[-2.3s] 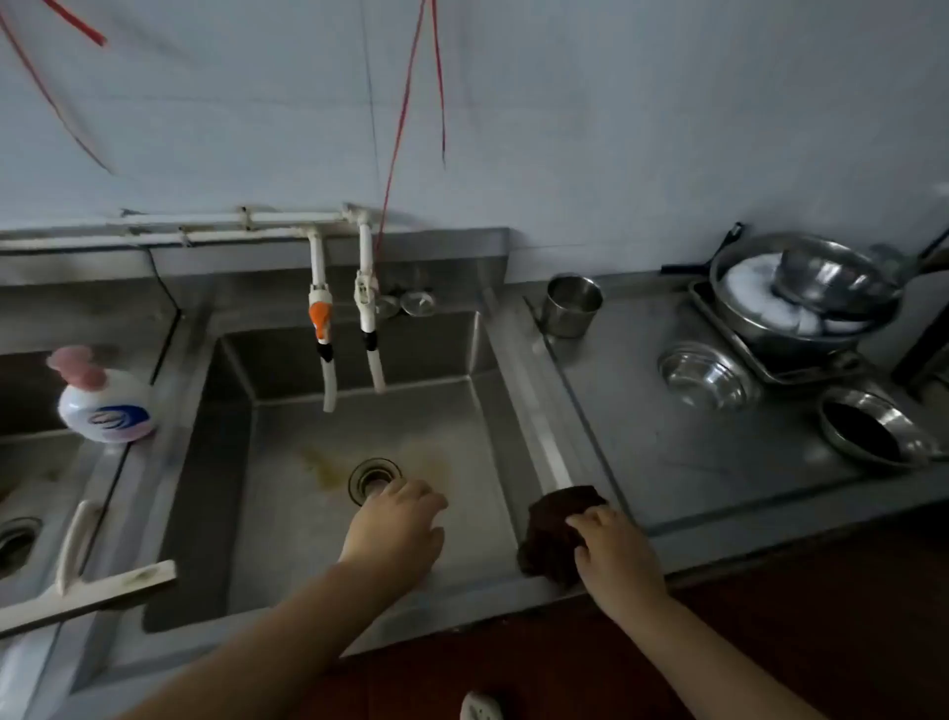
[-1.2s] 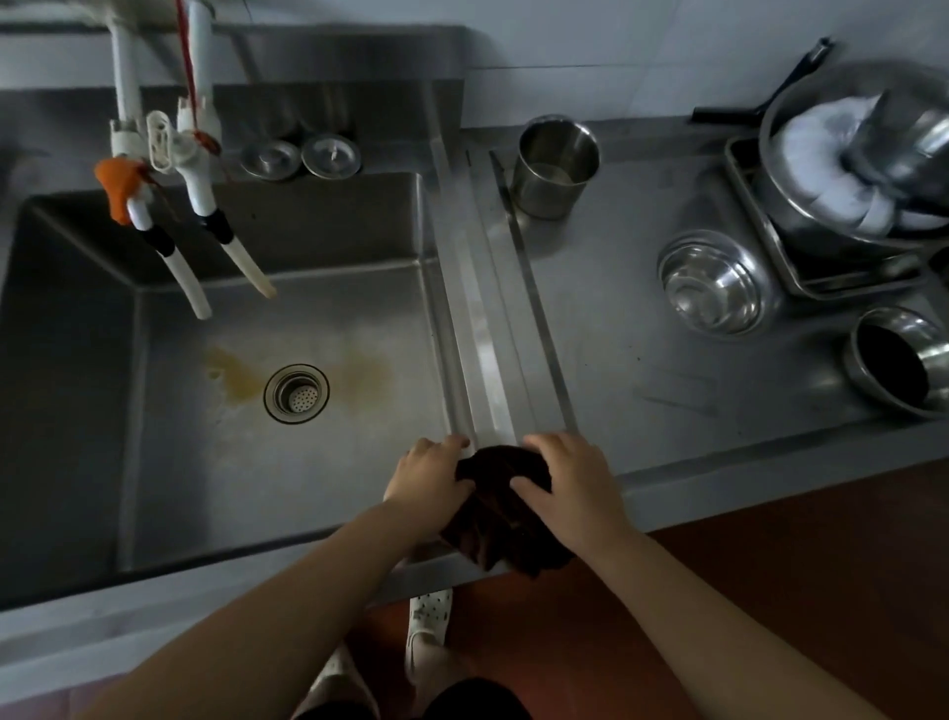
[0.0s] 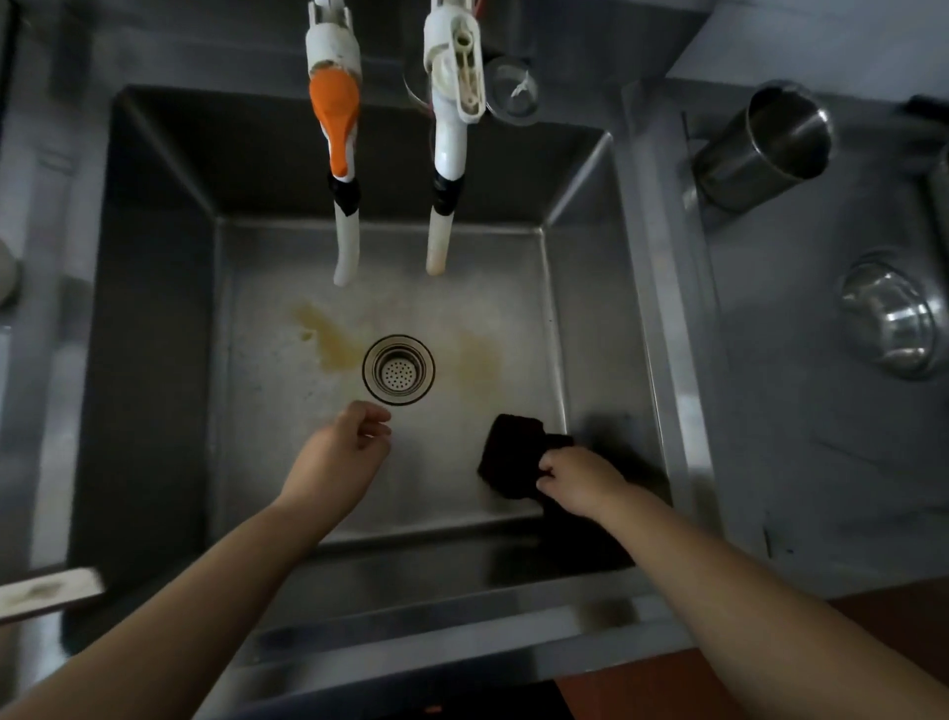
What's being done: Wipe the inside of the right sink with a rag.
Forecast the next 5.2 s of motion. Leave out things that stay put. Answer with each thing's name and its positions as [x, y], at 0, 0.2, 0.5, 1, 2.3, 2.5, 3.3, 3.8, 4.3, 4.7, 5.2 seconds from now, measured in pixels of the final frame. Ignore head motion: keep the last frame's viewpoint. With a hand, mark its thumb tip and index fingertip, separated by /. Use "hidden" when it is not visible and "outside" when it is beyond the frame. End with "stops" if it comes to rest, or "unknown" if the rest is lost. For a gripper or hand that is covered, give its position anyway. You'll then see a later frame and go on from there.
dark brown rag: [519, 456] [513, 451] [523, 479] [531, 376] [509, 410] [509, 407] [457, 266] [489, 394] [485, 451] [463, 332] [425, 263]
left hand: [385, 435]/[390, 415] [397, 418]/[402, 404] [423, 425]/[428, 413] [439, 390]/[451, 376] [391, 396]/[403, 384] [376, 407]/[388, 391] [332, 382]/[337, 363] [324, 403]/[330, 384] [311, 411]/[319, 392] [313, 390]/[320, 374] [302, 391]/[306, 372]
right hand: [535, 478]/[539, 472] [507, 467]/[531, 427] [478, 499]/[522, 471] [494, 382]/[512, 371] [475, 456]/[477, 405] [483, 428]/[509, 379] [438, 295]/[438, 248] [472, 447]/[467, 390] [442, 492]/[469, 428] [410, 347]/[453, 307] [406, 293]/[394, 251]

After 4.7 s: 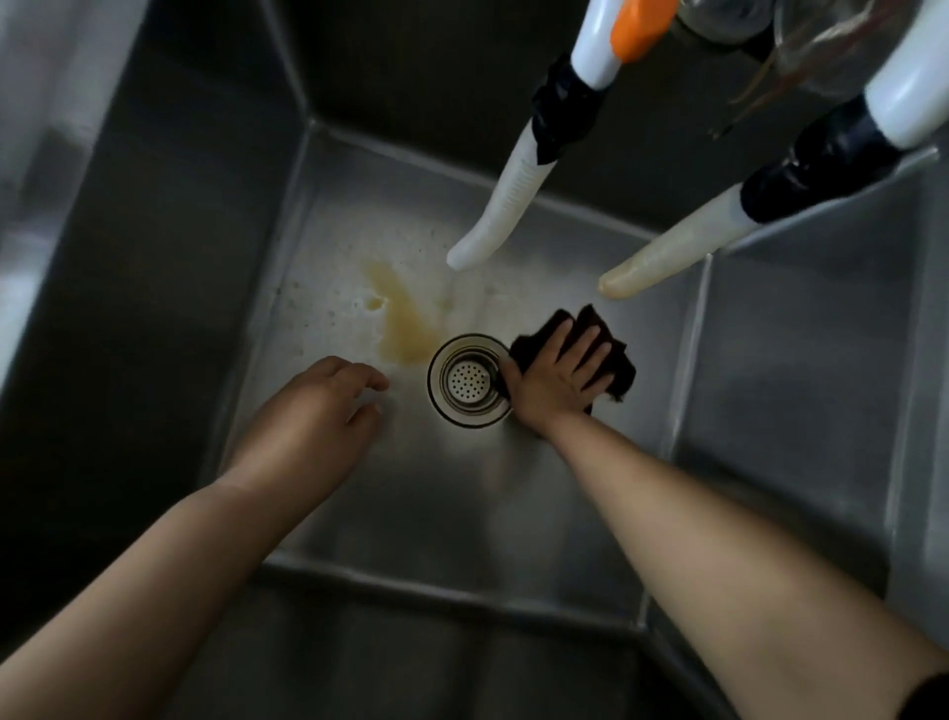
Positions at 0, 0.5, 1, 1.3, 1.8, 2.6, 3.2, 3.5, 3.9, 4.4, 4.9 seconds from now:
dark brown rag: [572, 361] [552, 255] [540, 419] [515, 512] [449, 455] [398, 474] [330, 482] [333, 523] [262, 477] [328, 310] [307, 291]
left hand: [371, 400]/[386, 377] [356, 395]/[367, 367] [356, 446]/[363, 412] [324, 487]/[335, 444] [209, 431]/[248, 370] [160, 327]/[174, 327] [149, 317]/[152, 324] [150, 304]/[156, 315] [149, 308]/[158, 318] [152, 313]/[181, 309] [155, 312]/[182, 315]
right hand: [499, 358]/[568, 323] [513, 287]/[515, 228] [511, 481]/[508, 415] [479, 578]/[477, 498] [387, 484]/[427, 418] [369, 526]/[358, 454] [320, 556]/[287, 494] [347, 580]/[290, 560] [266, 536]/[221, 500] [302, 369]/[285, 309] [271, 353]/[261, 292]

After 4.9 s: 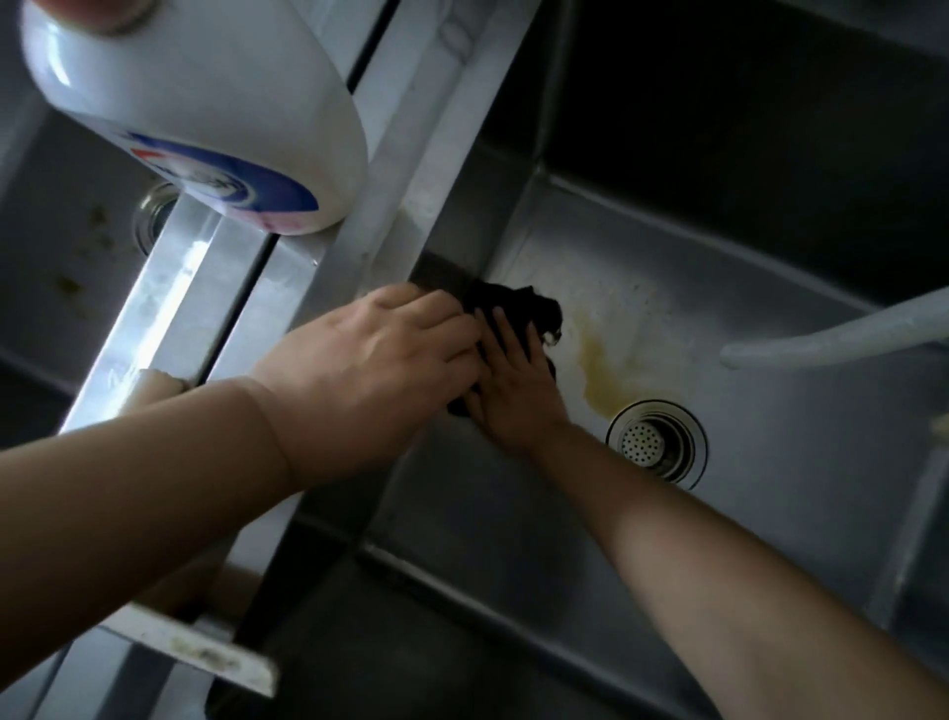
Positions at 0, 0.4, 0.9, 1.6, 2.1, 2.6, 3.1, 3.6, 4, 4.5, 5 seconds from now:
dark brown rag: [507, 336] [567, 234] [543, 345] [685, 282] [582, 402] [551, 256] [706, 281] [761, 362] [558, 389] [651, 517] [686, 450]
left hand: [451, 382]/[458, 379] [455, 356]/[459, 358] [453, 370]/[479, 333] [466, 373]/[461, 344] [458, 385]/[457, 358] [450, 385]/[454, 355] [455, 378]/[460, 351] [464, 393]/[469, 353] [461, 398]/[458, 362] [451, 414]/[472, 363] [546, 484]/[586, 445]
right hand: [465, 389]/[466, 331] [521, 260]/[528, 199] [500, 395]/[502, 331] [640, 311]/[655, 250] [540, 466]/[544, 396] [497, 292]/[513, 231] [655, 309]/[676, 255] [704, 366]/[758, 325] [509, 434]/[525, 368] [620, 575]/[624, 499] [654, 489]/[659, 449]

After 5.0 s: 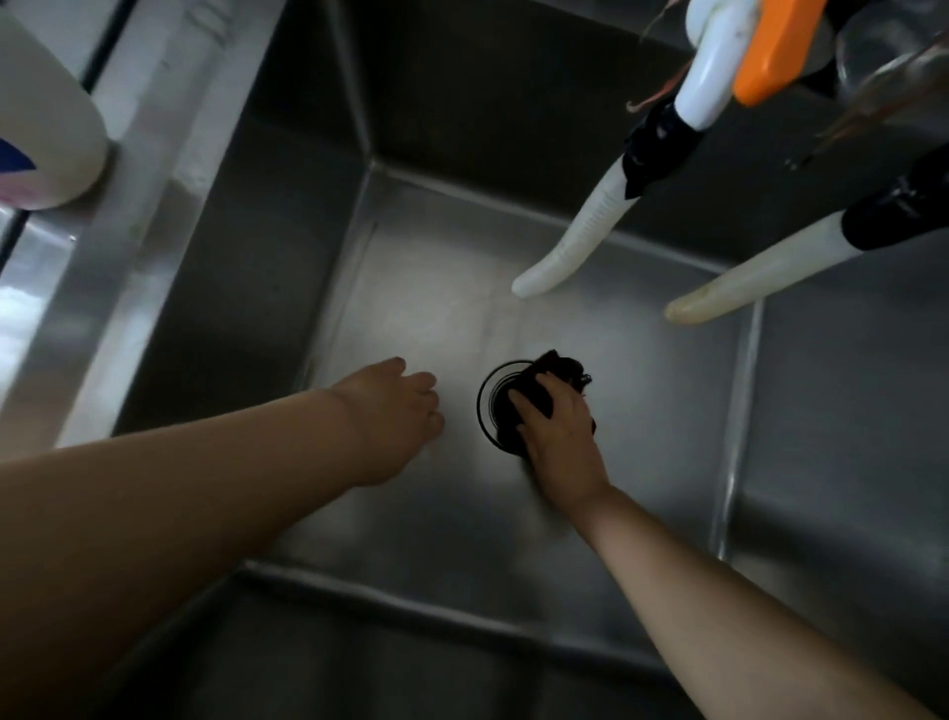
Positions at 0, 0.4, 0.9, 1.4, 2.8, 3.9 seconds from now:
dark brown rag: [546, 398] [530, 399] [536, 395] [541, 397] [624, 286] [425, 216]
left hand: [408, 448]/[446, 406] [472, 449]/[501, 399] [472, 436]/[505, 396] [472, 439]/[506, 400] [427, 433]/[442, 346] [423, 409]/[436, 339]
right hand: [525, 440]/[523, 402] [489, 448]/[500, 391] [495, 427]/[499, 390] [531, 449]/[516, 420] [586, 317]/[605, 267] [397, 246]/[398, 188]

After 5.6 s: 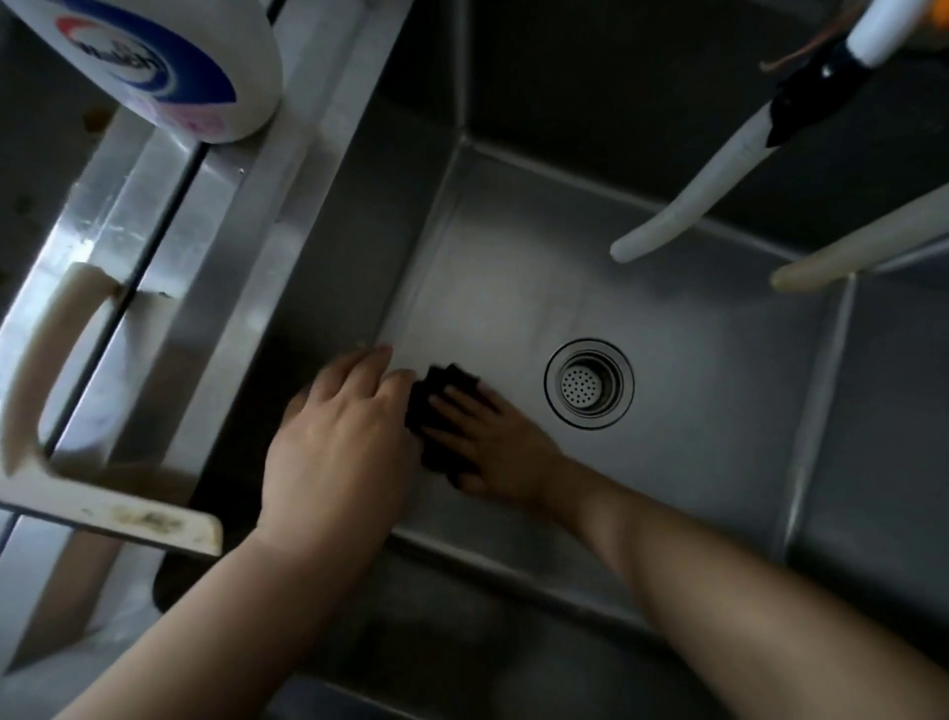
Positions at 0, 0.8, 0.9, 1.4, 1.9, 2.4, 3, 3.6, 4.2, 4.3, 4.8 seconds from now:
dark brown rag: [449, 417] [449, 478] [451, 493] [684, 485] [489, 578] [486, 618] [656, 686] outside [618, 366] [610, 360] [613, 378]
left hand: [389, 444]/[399, 388] [395, 451]/[416, 387] [394, 454]/[416, 394] [402, 491]/[442, 434] [358, 523]/[416, 458] [354, 532]/[403, 472] [419, 562]/[442, 504] [473, 555]/[501, 492] [569, 421]/[582, 374] [569, 419]/[583, 372] [556, 415]/[579, 377]
right hand: [453, 469]/[424, 422] [447, 544]/[409, 498] [466, 556]/[423, 521] [657, 535]/[656, 473] [462, 574]/[446, 559] [454, 613]/[439, 596] [618, 654]/[614, 687] outside/[673, 682] [602, 385]/[593, 363] [589, 398]/[589, 373] [583, 412]/[582, 399]

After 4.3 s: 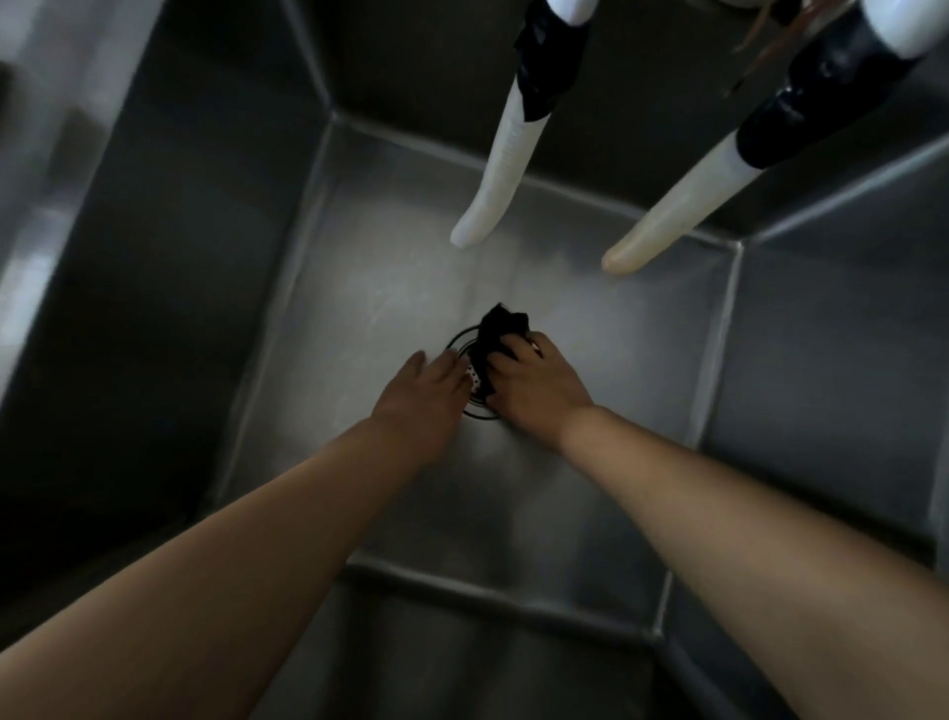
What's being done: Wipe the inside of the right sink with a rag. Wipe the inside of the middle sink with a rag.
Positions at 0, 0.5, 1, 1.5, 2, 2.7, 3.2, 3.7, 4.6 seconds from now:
dark brown rag: [503, 346] [510, 364] [500, 365] [570, 342] [626, 259] [532, 459] [633, 458] [583, 469] hidden
left hand: [458, 411]/[473, 360] [448, 408]/[472, 365] [439, 411]/[470, 364] [434, 414]/[468, 343] [431, 414]/[449, 332] [391, 420]/[376, 352] [407, 468]/[412, 401] [133, 681]/[148, 551] unknown
right hand: [481, 387]/[485, 360] [479, 401]/[483, 386] [477, 393]/[472, 377] [526, 387]/[526, 339] [582, 284]/[610, 236] [510, 545]/[507, 471] [651, 491]/[627, 434] [581, 532]/[557, 450] unknown

